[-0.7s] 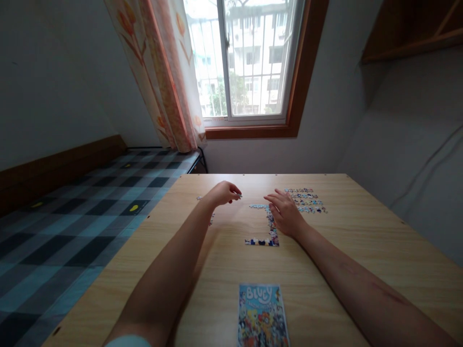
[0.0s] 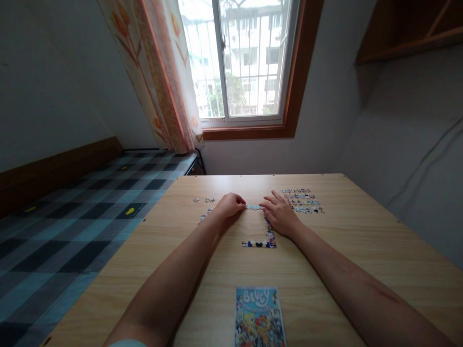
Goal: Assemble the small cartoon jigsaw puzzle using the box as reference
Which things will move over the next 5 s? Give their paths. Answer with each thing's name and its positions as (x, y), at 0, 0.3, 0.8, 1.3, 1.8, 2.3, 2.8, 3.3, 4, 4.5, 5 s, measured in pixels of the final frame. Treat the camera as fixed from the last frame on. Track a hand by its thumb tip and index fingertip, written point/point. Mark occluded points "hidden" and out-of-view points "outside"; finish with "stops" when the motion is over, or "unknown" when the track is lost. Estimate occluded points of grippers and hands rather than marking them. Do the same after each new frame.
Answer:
left hand: (244, 207)/(246, 206) (246, 207)/(245, 205) (244, 207)/(246, 206) (243, 206)/(246, 205) (243, 203)/(243, 204) (247, 203)/(243, 203) (247, 202)/(242, 203) (240, 197)/(242, 203) (243, 205)/(246, 205) (238, 209)/(244, 204) (213, 180)/(216, 178)
right hand: (264, 209)/(259, 207) (264, 209)/(259, 207) (262, 211)/(257, 208) (262, 211)/(258, 209) (268, 203)/(263, 202) (268, 205)/(264, 208) (268, 204)/(264, 208) (272, 201)/(266, 202) stops

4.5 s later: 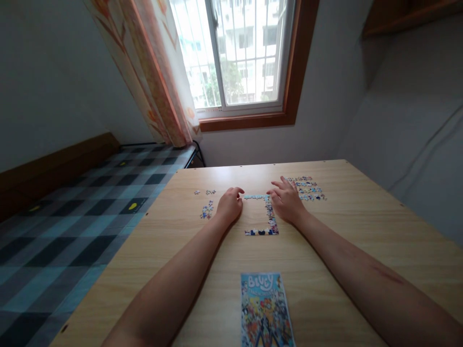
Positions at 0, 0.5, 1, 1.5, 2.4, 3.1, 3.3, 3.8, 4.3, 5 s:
pale blue jigsaw piece: hidden hidden (205, 211) (205, 211) (205, 211) (205, 211) (205, 211) (203, 206) (184, 222) (217, 210)
left hand: (238, 199)/(245, 194) (212, 171)/(215, 169) (175, 187)/(178, 184) (174, 185)/(183, 186) (176, 188)/(186, 193) (177, 191)/(178, 194) (180, 186)/(180, 194) (204, 204)/(199, 204) (180, 223)/(187, 221) (236, 205)/(239, 206)

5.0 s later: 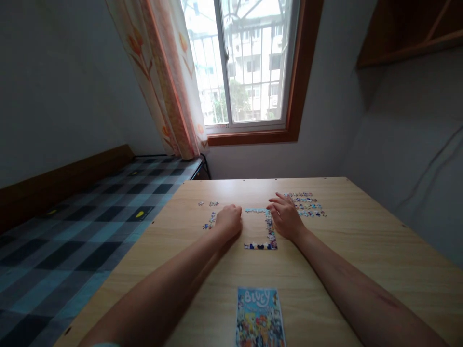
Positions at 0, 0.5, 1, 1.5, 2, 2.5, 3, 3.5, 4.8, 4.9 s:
pale blue jigsaw piece: (221, 222) (242, 216) (241, 214) (244, 215) (248, 213) stops
left hand: (239, 217)/(241, 218) (235, 213)/(240, 212) (237, 215)/(242, 215) (239, 215)/(242, 216) (245, 213)/(247, 213) (246, 213)/(248, 215) (247, 212)/(247, 214) (246, 209)/(246, 210) (209, 180)/(210, 187) (209, 187)/(210, 189)
right hand: (271, 207)/(267, 211) (269, 208)/(265, 209) (252, 201)/(248, 199) (251, 207)/(249, 207) (250, 209)/(249, 209) (250, 209)/(249, 208) (250, 209)/(249, 208) (250, 205)/(251, 207) stops

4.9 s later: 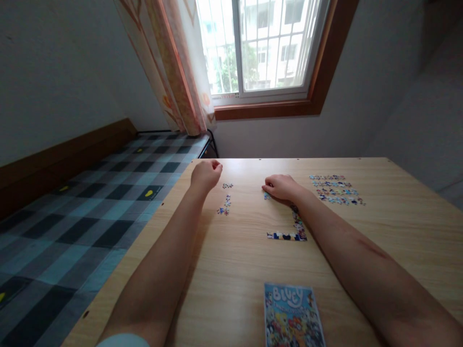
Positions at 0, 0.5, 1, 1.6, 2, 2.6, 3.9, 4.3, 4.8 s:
blue and white jigsaw piece: (227, 203) (227, 203) (226, 203) (260, 206) (261, 205) (265, 202) (267, 199) stops
left hand: (220, 165)/(221, 168) (225, 198)/(217, 201) (224, 204)/(219, 204) (253, 198)/(250, 201) (253, 204)/(262, 206) (260, 205)/(262, 205) (263, 199)/(265, 200) (259, 197)/(260, 198) (265, 197)/(264, 197)
right hand: (263, 187)/(268, 190) (262, 185)/(267, 190) (262, 185)/(268, 191) (267, 188)/(269, 192) (268, 191)/(268, 192) (269, 194)/(268, 192) (268, 195)/(268, 192) (268, 189)/(268, 191) (270, 189)/(270, 190)

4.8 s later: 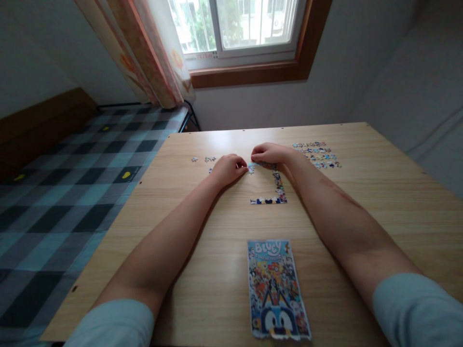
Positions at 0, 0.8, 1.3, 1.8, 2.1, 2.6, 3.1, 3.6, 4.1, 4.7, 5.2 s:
dark multicolored jigsaw piece: (213, 159) (213, 159) (213, 159) (213, 159) (213, 159) (213, 159) (214, 160) (235, 153) (245, 170) (229, 181) (227, 180)
left hand: (247, 169)/(247, 169) (235, 150)/(235, 155) (165, 85)/(176, 96) (196, 167)/(197, 167) (194, 153)/(191, 157) (208, 159)/(210, 154) (213, 161)/(213, 159) (236, 154)/(236, 152) (247, 171)/(244, 171) (230, 181)/(228, 181) (194, 157)/(195, 155)
right hand: (252, 161)/(252, 162) (251, 160)/(251, 162) (248, 163)/(250, 163) (250, 170)/(249, 164) (247, 164)/(249, 164) stops

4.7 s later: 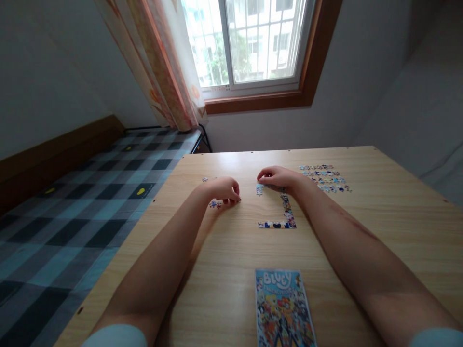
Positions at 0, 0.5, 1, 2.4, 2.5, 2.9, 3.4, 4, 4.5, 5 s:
blue patterned jigsaw piece: (216, 180) (216, 180) (214, 181) (259, 193) stops
left hand: (240, 201)/(238, 201) (207, 176)/(207, 175) (216, 184)/(217, 182) (256, 192)/(254, 194) (257, 193)/(253, 194) (258, 194)/(253, 194) (256, 194)/(256, 195) (256, 195)/(257, 196) (255, 188)/(254, 191) (256, 199)/(253, 198)

